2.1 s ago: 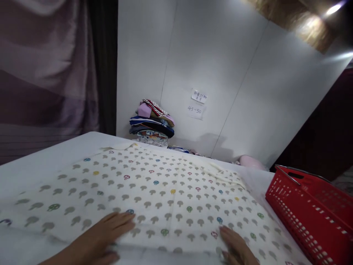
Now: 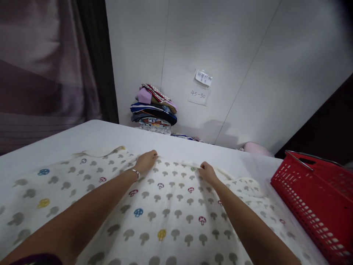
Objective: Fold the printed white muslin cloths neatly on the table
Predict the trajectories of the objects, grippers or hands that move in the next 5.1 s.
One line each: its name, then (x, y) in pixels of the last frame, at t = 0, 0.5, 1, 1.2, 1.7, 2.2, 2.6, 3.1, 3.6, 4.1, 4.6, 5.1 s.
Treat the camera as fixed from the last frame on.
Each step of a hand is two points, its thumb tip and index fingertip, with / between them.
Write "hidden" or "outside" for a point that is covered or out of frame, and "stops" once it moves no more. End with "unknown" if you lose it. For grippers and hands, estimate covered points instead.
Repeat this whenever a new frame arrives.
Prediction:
white mushroom-print muslin cloth: (163, 225) (164, 215) (165, 214) (164, 214) (164, 213) (164, 212) (164, 212) (163, 217) (168, 217) (169, 214) (177, 217) (177, 222)
left hand: (157, 157)/(157, 158) (157, 156)/(158, 157) (167, 158)/(164, 159) (166, 157)/(164, 158) (165, 159)/(165, 158) (164, 156)/(167, 154) (161, 153)/(165, 153) (166, 172)/(171, 167) (193, 171)/(194, 166) (187, 164)/(186, 166) (187, 159)/(185, 161) (241, 206)/(240, 198)
right hand: (201, 169)/(199, 169) (197, 162)/(196, 163) (191, 160)/(190, 162) (190, 160)/(190, 161) (190, 162)/(189, 162) (190, 161)/(189, 159) (191, 159)/(191, 159) (190, 170)/(189, 169) (193, 167)/(192, 165) (230, 182)/(226, 176) (282, 187)/(277, 185) (279, 230)/(272, 218)

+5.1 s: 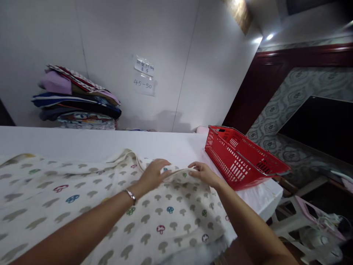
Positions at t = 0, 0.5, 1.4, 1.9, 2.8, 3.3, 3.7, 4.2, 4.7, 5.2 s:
white mushroom-print muslin cloth: (108, 200) (106, 209) (108, 210) (108, 211) (76, 231) (47, 246) (50, 239) (52, 239) (52, 240) (75, 239)
left hand: (169, 169)/(170, 164) (184, 192)/(182, 198) (189, 194)/(189, 193) (188, 195)/(189, 196) (169, 185)/(174, 181) (122, 192)/(132, 185) (128, 190)/(136, 185) (132, 196)/(134, 198) (131, 200)/(134, 199) (126, 160)/(129, 159)
right hand: (189, 173)/(189, 169) (194, 192)/(193, 188) (197, 194)/(192, 190) (197, 195)/(191, 193) (222, 189)/(220, 183) (233, 191)/(232, 186) unknown

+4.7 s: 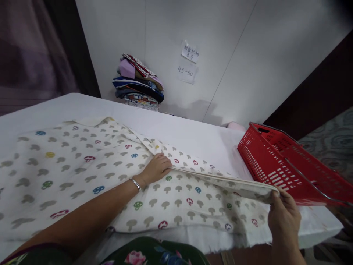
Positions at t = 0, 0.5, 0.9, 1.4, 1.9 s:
white mushroom-print muslin cloth: (127, 174) (143, 179) (141, 189) (132, 176) (132, 180)
left hand: (170, 168)/(172, 168) (178, 135)/(179, 135) (171, 161)/(170, 164) (163, 189)/(164, 190) (159, 208)/(161, 209)
right hand: (274, 193)/(273, 189) (301, 164)/(299, 161) (262, 166)/(260, 165) (254, 169)/(252, 168) (255, 175)/(254, 174)

